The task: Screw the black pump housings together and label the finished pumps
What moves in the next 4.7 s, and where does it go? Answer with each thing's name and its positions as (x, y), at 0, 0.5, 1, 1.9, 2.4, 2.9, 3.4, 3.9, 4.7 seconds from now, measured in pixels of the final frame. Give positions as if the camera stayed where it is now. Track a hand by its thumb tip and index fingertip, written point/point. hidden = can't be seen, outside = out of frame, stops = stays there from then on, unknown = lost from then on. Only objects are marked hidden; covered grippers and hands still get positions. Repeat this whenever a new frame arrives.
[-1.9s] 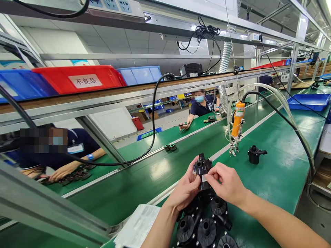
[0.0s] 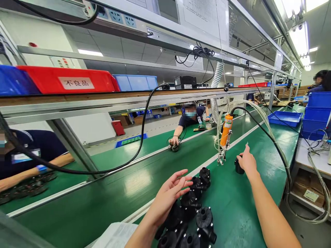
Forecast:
black pump housing: (240, 165) (197, 196) (183, 187) (187, 187) (187, 188) (211, 165) (216, 162) (209, 170) (181, 171)
black pump housing: (196, 187) (196, 187) (196, 187) (196, 187) (196, 187) (196, 187) (196, 187) (183, 196) (120, 199)
small silver label: (247, 145) (211, 157) (193, 189) (189, 192) (188, 192) hidden hidden hidden hidden
left hand: (187, 176)/(188, 172) (200, 208)/(199, 175) (178, 185)/(188, 175) (181, 185)/(187, 169) (181, 185)/(186, 167) (184, 190)/(184, 172) (187, 205)/(190, 198) (176, 186)/(179, 185) (131, 187)/(128, 185)
right hand: (240, 155)/(247, 145) (203, 177)/(215, 160) (198, 182)/(200, 191) (193, 185)/(195, 194) (193, 186)/(198, 178) (205, 171)/(211, 158) (216, 164)/(219, 157) (209, 164)/(209, 157) (184, 166)/(184, 163)

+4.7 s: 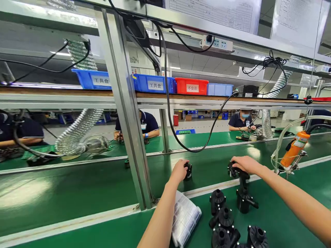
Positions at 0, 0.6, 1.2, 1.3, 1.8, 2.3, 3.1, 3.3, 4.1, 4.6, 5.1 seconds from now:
black pump housing: (244, 200) (244, 200) (238, 183) (234, 171) (231, 163) (257, 164) stops
black pump housing: (236, 169) (216, 169) (246, 164) stops
black pump housing: (187, 171) (207, 168) (238, 164) stops
black pump housing: (217, 202) (217, 202) (216, 199) (212, 190) (195, 170) (227, 166) stops
black pump housing: (257, 238) (257, 238) (257, 238) (257, 238) (257, 238) (257, 238) (201, 178) (201, 169) (218, 167) stops
black pump housing: (224, 220) (224, 220) (224, 220) (224, 220) (224, 220) (224, 220) (184, 168) (188, 169) (202, 167) (209, 166) (219, 165)
black pump housing: (221, 238) (221, 238) (221, 238) (221, 238) (221, 238) (221, 238) (221, 238) (221, 238) (212, 218) (196, 169) (202, 166)
left hand: (191, 165)/(189, 163) (204, 170)/(204, 170) (214, 192)/(219, 191) (207, 183)/(211, 183) (193, 166)/(196, 164) (220, 191)/(221, 184) (181, 164)/(183, 162) (187, 163)/(187, 162) (199, 166)/(198, 162) (190, 167)/(189, 165) (198, 170)/(198, 167)
right hand: (233, 166)/(232, 164) (212, 168)/(212, 163) (235, 175)/(237, 173) (232, 166)/(234, 164) (224, 168)/(225, 163) (232, 190)/(237, 184) (202, 174)/(203, 169) (198, 167)/(200, 163) (212, 209)/(213, 205) (195, 168)/(198, 164) outside

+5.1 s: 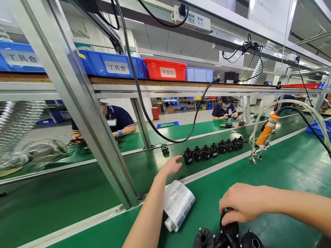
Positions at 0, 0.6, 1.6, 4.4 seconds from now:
black pump housing: (229, 227) (187, 165) (197, 157) hidden
black pump housing: (252, 242) hidden outside hidden
black pump housing: hidden hidden outside (212, 173)
left hand: (185, 161)/(184, 158) (183, 165)/(182, 162) (201, 163)/(198, 157) (189, 167)/(194, 169)
right hand: (227, 230)/(224, 220) (187, 164)/(187, 159) outside/(236, 245) (206, 170)/(203, 165)

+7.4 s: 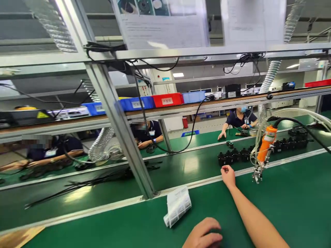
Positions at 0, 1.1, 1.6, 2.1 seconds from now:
roll of silver labels: (177, 206) (168, 214) (170, 218) (171, 218)
left hand: outside/(225, 246) (180, 190)/(183, 195) (185, 193)/(182, 194) (188, 190)/(185, 195)
right hand: (221, 168)/(222, 168) (185, 198)/(188, 191) (184, 194)/(186, 196) (183, 196)/(187, 201)

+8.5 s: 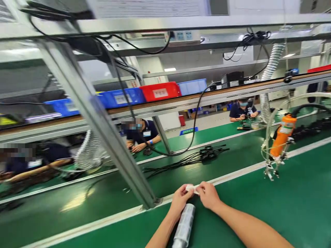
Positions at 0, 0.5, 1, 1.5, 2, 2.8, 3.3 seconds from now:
white label backing paper: (192, 188) (191, 190) (195, 193) (194, 196) (194, 196) (192, 188) (192, 187)
left hand: (195, 187)/(192, 187) (195, 192)/(193, 191) (192, 194)/(195, 190) (194, 195)/(196, 194) (195, 195)/(197, 192) (194, 190)/(194, 191) (195, 190)/(193, 193)
right hand: (195, 187)/(198, 192) (196, 192)/(196, 195) (192, 192)/(196, 194) (191, 196)/(194, 198) (192, 195)/(193, 198) (194, 191)/(195, 197) (196, 191)/(196, 196)

